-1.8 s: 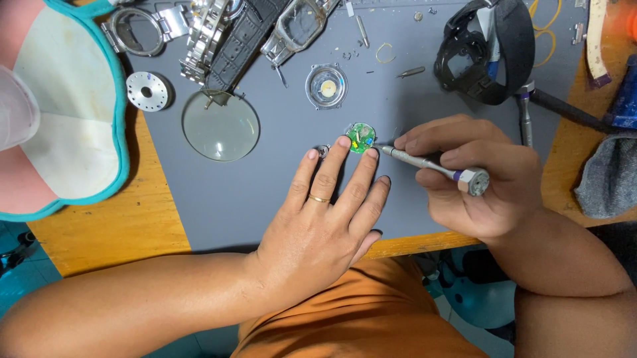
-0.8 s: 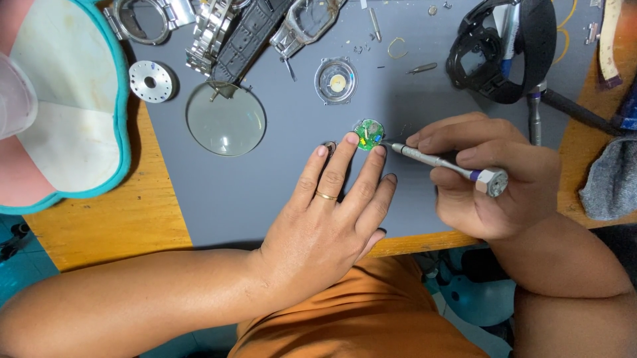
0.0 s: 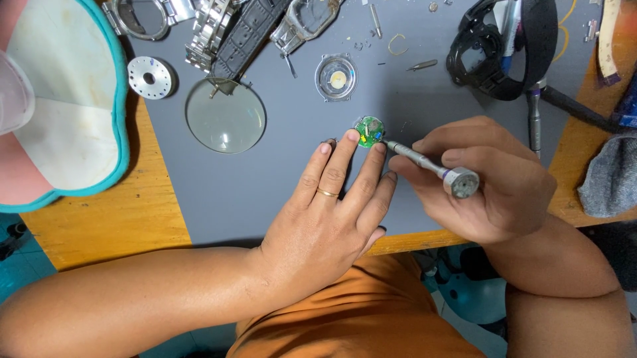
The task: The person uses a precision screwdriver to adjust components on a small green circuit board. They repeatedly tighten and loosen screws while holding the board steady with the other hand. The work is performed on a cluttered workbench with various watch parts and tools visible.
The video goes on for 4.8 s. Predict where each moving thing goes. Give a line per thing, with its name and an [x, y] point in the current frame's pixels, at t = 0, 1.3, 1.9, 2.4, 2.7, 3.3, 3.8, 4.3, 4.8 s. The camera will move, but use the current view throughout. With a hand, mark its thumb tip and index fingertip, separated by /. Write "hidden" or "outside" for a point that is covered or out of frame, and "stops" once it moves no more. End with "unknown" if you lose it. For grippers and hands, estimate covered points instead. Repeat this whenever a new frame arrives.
silver precision screwdriver with purple band: [428, 164] [428, 163] [434, 164] [435, 158] [432, 158] [432, 153] [435, 149] [438, 150] [435, 155]
left hand: [382, 227]/[390, 173] [380, 223]/[390, 172] [394, 203]/[379, 145] [383, 191]/[368, 169] [387, 191]/[360, 188] [355, 187]/[351, 193] stops
right hand: [403, 172]/[445, 156] [419, 194]/[461, 177] [414, 173]/[460, 166] [419, 168]/[466, 159] [423, 172]/[460, 162] [408, 177]/[459, 148] [422, 167]/[476, 148] [425, 171]/[482, 153] [420, 173]/[480, 153]

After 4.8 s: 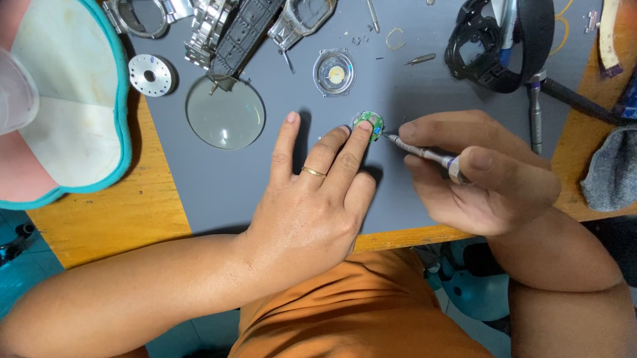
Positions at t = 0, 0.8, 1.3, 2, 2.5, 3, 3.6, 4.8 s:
silver precision screwdriver with purple band: [428, 155] [430, 148] [425, 153] [426, 149] [425, 147] [424, 149] [444, 155] [440, 148]
left hand: [349, 186]/[347, 192] [351, 184]/[347, 190] [360, 186]/[348, 191] [368, 183]/[348, 190] [372, 183]/[350, 187] [370, 182]/[351, 186] [366, 182]/[350, 187] [362, 179]/[347, 187]
right hand: [415, 173]/[469, 154] [398, 164]/[468, 148] [411, 161]/[452, 153] [396, 169]/[463, 149] [403, 157]/[462, 144] [400, 156]/[456, 150] [407, 162]/[450, 98] [398, 138]/[429, 149]

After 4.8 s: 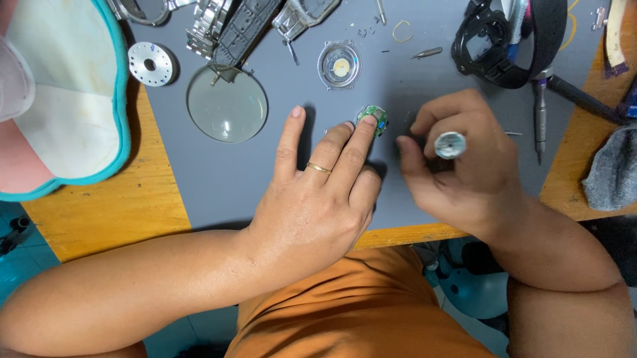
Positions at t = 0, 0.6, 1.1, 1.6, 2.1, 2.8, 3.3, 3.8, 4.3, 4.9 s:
silver precision screwdriver with purple band: [447, 149] [403, 139] [404, 140] [386, 50] [455, 58] [439, 142] [419, 154] [413, 156] [409, 159] [394, 160]
left hand: [368, 179]/[353, 187] [356, 181]/[350, 191] [355, 187]/[354, 192] [354, 192]/[350, 200] [351, 186]/[351, 188] [367, 228]/[377, 195] [359, 225]/[376, 187] [359, 221]/[374, 187] [361, 221]/[373, 184] [360, 215]/[368, 183]
right hand: [404, 138]/[435, 150] [391, 132]/[404, 139] [399, 135]/[406, 137] [349, 68]/[367, 81] [397, 69]/[427, 76] [423, 156]/[434, 126] [397, 163]/[405, 144] [393, 163]/[399, 146] [385, 167]/[389, 146] [388, 173]/[440, 101]

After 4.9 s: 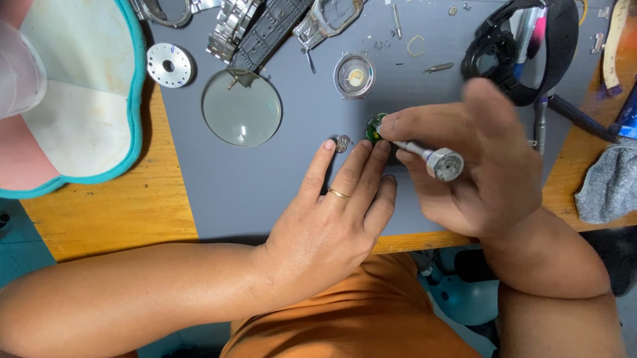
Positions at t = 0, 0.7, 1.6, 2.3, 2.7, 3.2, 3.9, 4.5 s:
silver precision screwdriver with purple band: [420, 152] [409, 132] [417, 133] [418, 135] [421, 132] [424, 129] [418, 128] [415, 129]
left hand: [376, 209]/[384, 178] [375, 208]/[386, 177] [377, 208]/[392, 175] [380, 209]/[390, 181] [379, 210]/[394, 179] [324, 146]/[336, 132] [335, 156]/[341, 155] [386, 220]/[405, 165]
right hand: [408, 167]/[478, 92] [405, 159]/[433, 140] [396, 155]/[439, 141] [412, 142]/[440, 142] [399, 157]/[447, 138] [411, 135]/[449, 127] [406, 137]/[441, 129] [411, 141]/[437, 132]

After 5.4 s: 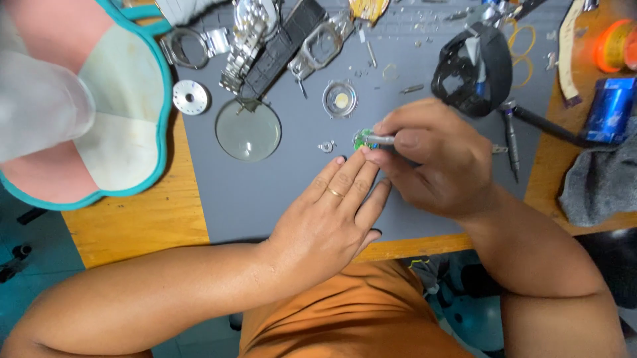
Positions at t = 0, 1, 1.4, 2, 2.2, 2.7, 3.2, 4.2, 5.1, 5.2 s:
silver precision screwdriver with purple band: [386, 140] [385, 149] [381, 143] [384, 142] [384, 142] [385, 142] [391, 141] [436, 135] [451, 128] [451, 128]
left hand: [379, 235]/[385, 180] [379, 223]/[387, 183] [368, 218]/[382, 183] [370, 214]/[381, 181] [372, 215]/[384, 179] [365, 212]/[381, 178] [361, 213]/[379, 180] [351, 129]/[344, 137] [329, 95]/[324, 97] [328, 95]/[327, 95]
right hand: [378, 151]/[400, 135] [382, 172]/[398, 155] [378, 158]/[396, 143] [382, 149]/[399, 140] [385, 153]/[399, 140] [385, 156]/[403, 139] [391, 148]/[415, 136] [423, 146]/[499, 134] [438, 144]/[520, 128] [439, 148]/[520, 128]

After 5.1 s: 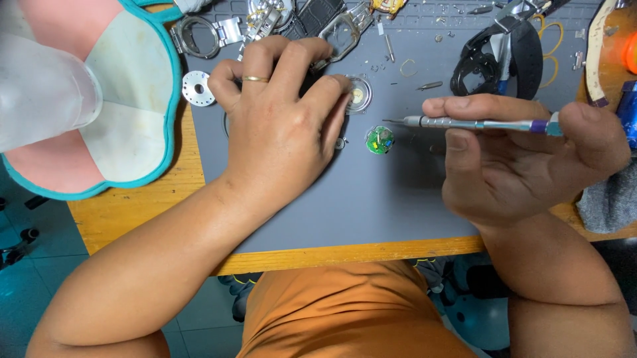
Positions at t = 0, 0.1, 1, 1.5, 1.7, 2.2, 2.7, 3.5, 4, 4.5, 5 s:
silver precision screwdriver with purple band: [476, 124] [477, 124] [413, 159] [403, 156] [400, 156] [399, 157] [385, 160] [385, 156] hidden hidden hidden
left hand: [343, 85]/[337, 88] [342, 85]/[340, 85] [384, 227]/[396, 206] [377, 214]/[382, 204] [374, 216]/[383, 203] [374, 215]/[380, 203] [371, 213]/[384, 197] [382, 215]/[405, 192] [398, 246]/[415, 210] stops
right hand: [458, 141]/[561, 125] [460, 146]/[562, 125] [403, 174]/[432, 152] [395, 171]/[417, 150] [392, 170]/[416, 148] [389, 170]/[413, 151] [378, 174]/[400, 160] [396, 180]/[391, 169] [404, 178]/[411, 175] [397, 170]/[417, 173] [401, 177]/[409, 177]

